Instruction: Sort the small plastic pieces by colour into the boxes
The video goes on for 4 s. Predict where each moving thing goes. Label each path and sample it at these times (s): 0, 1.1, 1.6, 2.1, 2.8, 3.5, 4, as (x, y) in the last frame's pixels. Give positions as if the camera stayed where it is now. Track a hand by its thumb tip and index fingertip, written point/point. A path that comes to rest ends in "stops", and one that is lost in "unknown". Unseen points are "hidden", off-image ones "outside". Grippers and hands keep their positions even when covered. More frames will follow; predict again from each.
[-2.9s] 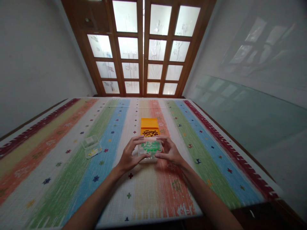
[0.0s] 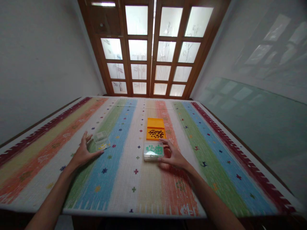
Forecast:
small clear box of yellow pieces: (102, 143) (153, 147) stops
left hand: (103, 149)/(88, 131) (150, 152)/(150, 144) (152, 152)/(152, 145) (151, 152)/(152, 140) (150, 153)/(152, 140) (139, 134)/(138, 126) (147, 134)/(147, 127)
right hand: (158, 160)/(159, 141) (156, 153)/(153, 144) (159, 153)/(154, 147) (159, 152)/(156, 142) (158, 154)/(155, 143) (173, 132)/(170, 129) (166, 131)/(162, 132)

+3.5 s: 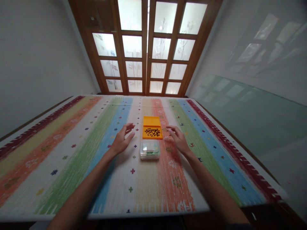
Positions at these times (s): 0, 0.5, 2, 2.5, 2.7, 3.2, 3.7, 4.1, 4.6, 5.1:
left hand: (134, 133)/(134, 125) (143, 133)/(143, 126) (147, 138)/(139, 121) (147, 138)/(141, 123) (147, 138)/(141, 123) (147, 138)/(139, 122) (145, 141)/(144, 128) (143, 141)/(144, 129) (131, 151)/(135, 130) (143, 162)/(142, 138)
right hand: (169, 130)/(166, 128) (162, 130)/(158, 130) (158, 120)/(156, 122) (157, 120)/(157, 120) (157, 121)/(157, 119) (155, 126)/(156, 122) (154, 137)/(153, 128) (154, 137)/(154, 129) (166, 139)/(162, 133) (155, 161)/(155, 138)

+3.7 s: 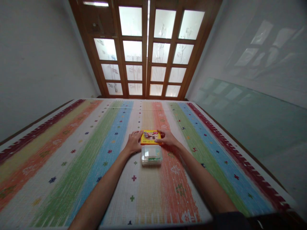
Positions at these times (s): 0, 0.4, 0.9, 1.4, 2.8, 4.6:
clear box of green pieces: (152, 158) (152, 158) (152, 158) (152, 157) (151, 134) hidden
small clear box of yellow pieces: (151, 152) (151, 152) (151, 152) (151, 151) (151, 128) hidden
left hand: (146, 146)/(145, 132) (144, 146)/(145, 133) (132, 156)/(137, 134) (145, 168)/(143, 143) (145, 141)/(144, 125) (139, 152)/(138, 142)
right hand: (155, 141)/(154, 132) (156, 141)/(155, 133) (168, 144)/(163, 138) (157, 167)/(157, 143) (157, 142)/(156, 123) unknown

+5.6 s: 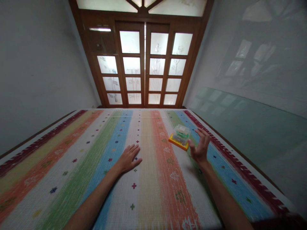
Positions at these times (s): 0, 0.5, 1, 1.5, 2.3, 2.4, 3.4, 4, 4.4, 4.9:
right hand: (188, 139)/(193, 130) (157, 159)/(156, 148) (156, 161)/(154, 149) stops

